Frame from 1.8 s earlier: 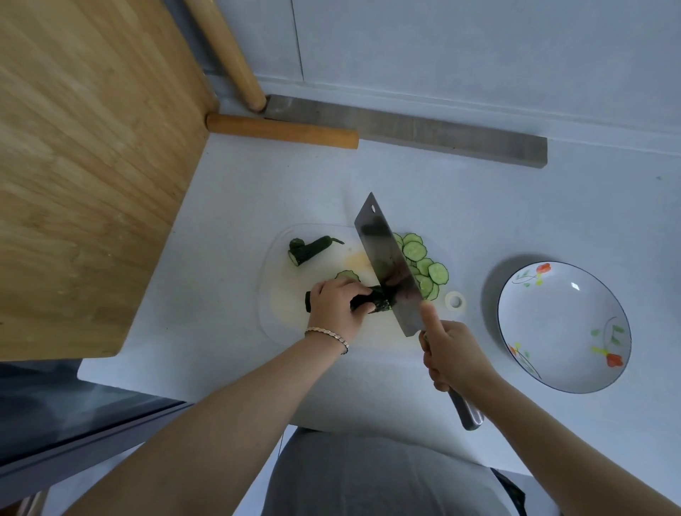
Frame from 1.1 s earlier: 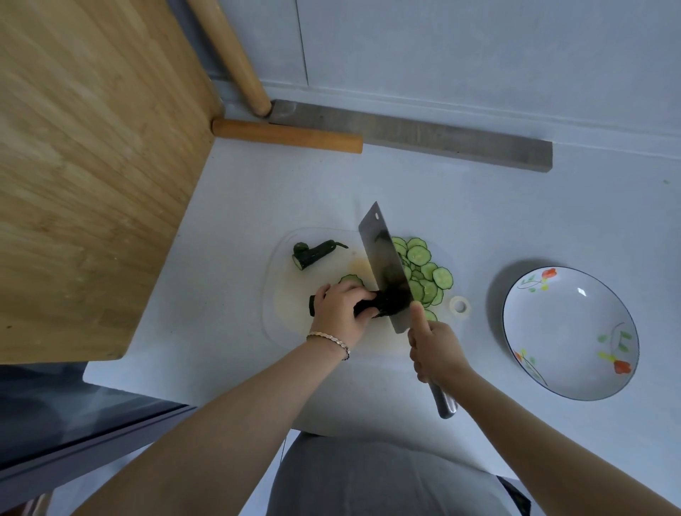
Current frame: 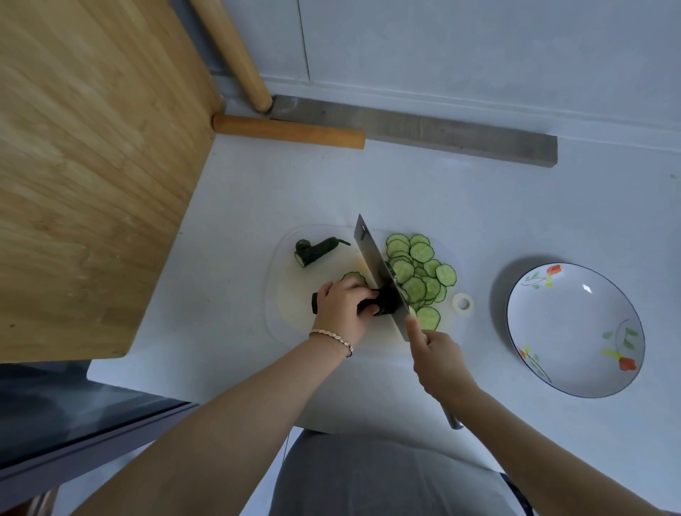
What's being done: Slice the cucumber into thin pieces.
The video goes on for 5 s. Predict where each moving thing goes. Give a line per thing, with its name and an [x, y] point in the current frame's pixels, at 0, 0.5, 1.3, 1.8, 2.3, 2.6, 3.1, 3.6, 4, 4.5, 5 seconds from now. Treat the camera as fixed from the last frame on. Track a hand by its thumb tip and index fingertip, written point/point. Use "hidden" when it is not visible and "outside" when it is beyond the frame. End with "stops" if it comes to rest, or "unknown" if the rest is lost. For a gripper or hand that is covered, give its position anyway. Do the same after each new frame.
steel cleaver: [383, 277] [408, 257] [404, 296] [405, 298] [448, 258] [453, 253] [593, 191] [572, 196] [501, 211] [474, 231] [391, 275]
dark green cucumber: [352, 302] [373, 302] [373, 302] [373, 302] [373, 302] [360, 302] [370, 297] [370, 297] [370, 297] [370, 297] [332, 303]
round cucumber slice: hidden hidden [442, 278] [526, 267] [526, 267] [526, 267] [526, 267] [480, 251] [447, 274] stops
round cucumber slice: [354, 280] [354, 280] [354, 280] [354, 280] [354, 280] [354, 280] [354, 280] [354, 280] [356, 282] [389, 280] hidden
left hand: [375, 303]/[377, 292] [404, 252]/[394, 223] [436, 275]/[434, 249] [437, 272]/[444, 234] [340, 230]/[342, 212] [372, 303]/[377, 284] [522, 274]/[519, 252] [475, 245]/[472, 243] [353, 264]/[348, 264] [385, 268]/[381, 269] [335, 309]/[333, 281]
right hand: [405, 315]/[422, 355] [440, 295]/[468, 334] [451, 316]/[474, 310] [456, 322]/[490, 316] [480, 307]/[507, 346] [481, 295]/[491, 335] [604, 243]/[596, 287] [586, 245]/[575, 287] [526, 256]/[524, 300] [501, 283]/[506, 327] [413, 311]/[421, 356]

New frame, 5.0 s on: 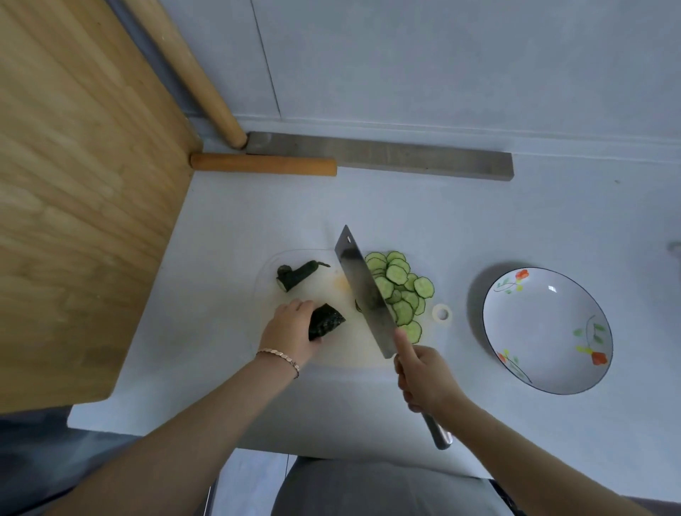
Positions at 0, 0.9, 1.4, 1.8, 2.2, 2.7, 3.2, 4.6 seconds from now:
steel cleaver: [368, 293] [363, 292] [359, 301] [371, 288] [358, 294] [354, 296] [369, 284] [359, 289]
dark green cucumber: [313, 325] [328, 327] [326, 328] [325, 329] [325, 329] [323, 328] [328, 324] [328, 325]
left hand: [319, 331]/[314, 303] [351, 339]/[345, 323] [351, 338]/[345, 323] [347, 336]/[344, 321] [347, 339]/[346, 324] [348, 337]/[345, 324] stops
right hand: [392, 326]/[403, 368] [393, 322]/[410, 368] [381, 330]/[400, 372] [393, 320]/[403, 364] [386, 328]/[404, 373] [376, 330]/[391, 370] [395, 318]/[410, 361] [387, 323]/[406, 365]

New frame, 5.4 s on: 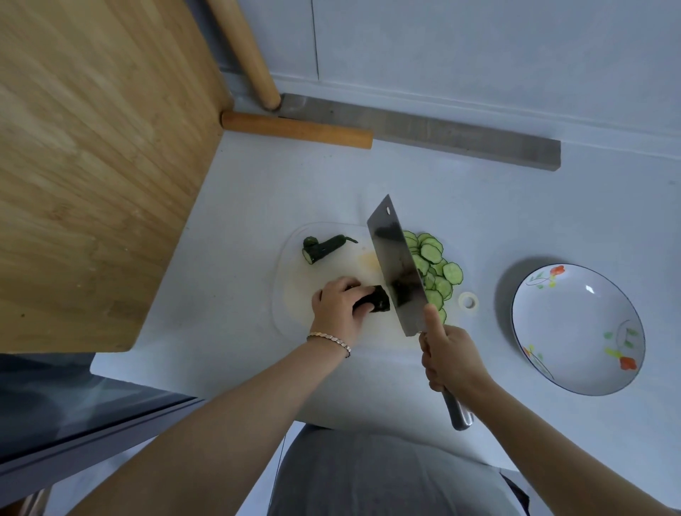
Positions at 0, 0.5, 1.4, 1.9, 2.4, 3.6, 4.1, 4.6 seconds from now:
steel cleaver: [399, 266] [386, 271] [395, 262] [388, 272] [398, 262] [396, 268] [384, 271] [416, 261]
left hand: [368, 305]/[372, 291] [369, 310]/[371, 295] [374, 306]/[373, 295] [374, 306]/[374, 292] [367, 306]/[369, 292] [367, 301]/[362, 291] [366, 298]/[364, 289] [402, 265]/[406, 243]
right hand: [422, 303]/[432, 349] [410, 311]/[428, 354] [421, 303]/[434, 347] [404, 306]/[419, 348] [423, 304]/[434, 349] [419, 307]/[430, 353] [402, 305]/[410, 349] [445, 285]/[468, 329]

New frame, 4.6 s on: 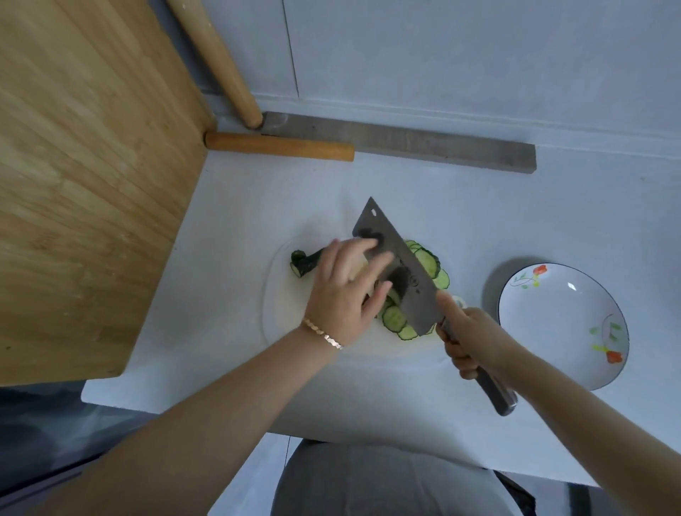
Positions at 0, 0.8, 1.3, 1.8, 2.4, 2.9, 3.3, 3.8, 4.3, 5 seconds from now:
steel cleaver: [400, 268] [401, 278] [400, 298] [403, 308] [392, 317] [438, 299] [502, 257] [499, 258] [554, 215] [553, 222]
round cucumber slice: hidden [446, 301] [450, 305] [453, 309] [482, 300] stops
round cucumber slice: hidden hidden hidden hidden [443, 298] [472, 263] [498, 232] [498, 232] [486, 246] [488, 268]
left hand: [386, 273]/[389, 251] [427, 293]/[432, 257] [455, 303]/[449, 257] [441, 286]/[444, 248] [448, 302]/[456, 265] [396, 222]/[399, 216] [431, 225]/[443, 213] [423, 203]/[432, 191] [472, 247]/[477, 231] [477, 271]/[472, 267]
right hand: [430, 290]/[454, 332] [448, 307]/[485, 328] [453, 320]/[482, 317] [456, 327]/[470, 314] [439, 329]/[459, 308] [488, 325]/[534, 331] [542, 299]/[580, 321] [536, 297]/[574, 314] [574, 255]/[599, 290] [573, 259]/[602, 297]

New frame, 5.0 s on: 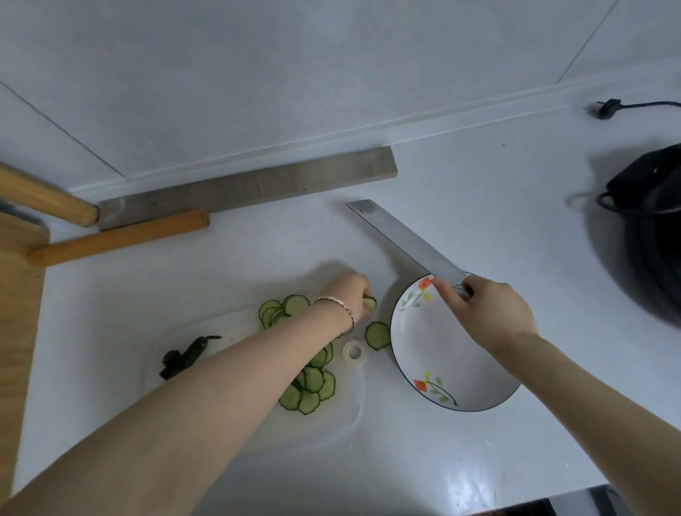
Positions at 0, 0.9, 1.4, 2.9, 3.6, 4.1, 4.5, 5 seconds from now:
steel cleaver: [406, 240] [393, 258] [294, 316] [228, 397] [223, 396] [229, 394] [232, 394] [217, 411]
round cucumber slice: [378, 335] [331, 314] [326, 331] stops
left hand: [364, 305]/[360, 302] [338, 320]/[326, 305] [239, 426]/[234, 391] [223, 420]/[226, 395] [227, 421]/[228, 402] [227, 422]/[228, 404] [226, 419]/[228, 398] [225, 418]/[228, 396]
right hand: [436, 276]/[475, 308] [432, 295]/[472, 330] [345, 360]/[375, 409] [261, 424]/[297, 457] [262, 428]/[299, 471] [264, 425]/[296, 459] [273, 429]/[305, 471] [262, 448]/[300, 484]

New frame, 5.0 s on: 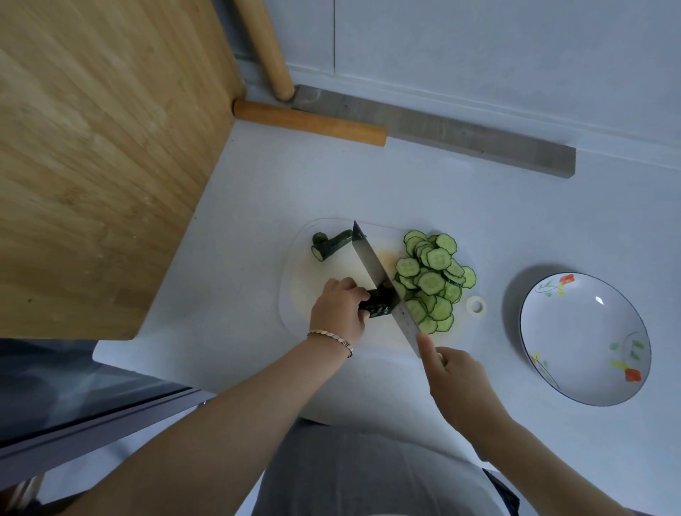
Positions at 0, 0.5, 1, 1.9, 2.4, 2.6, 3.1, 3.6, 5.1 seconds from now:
steel cleaver: [386, 288] [379, 281] [400, 275] [384, 277] [390, 277] [386, 279] [384, 278] [404, 281] [406, 312]
left hand: [364, 303]/[366, 288] [363, 305]/[366, 289] [365, 305]/[370, 291] [364, 305]/[369, 291] [365, 305]/[368, 292] [366, 304]/[369, 292] [365, 303]/[368, 290] [434, 294]/[425, 245] [435, 283]/[440, 251]
right hand: [417, 333]/[444, 373] [404, 319]/[430, 355] [429, 315]/[444, 363] [406, 315]/[422, 356] [419, 317]/[438, 360] [415, 321]/[436, 362] [407, 312]/[424, 354] [433, 312]/[470, 342] [452, 345]/[488, 338]

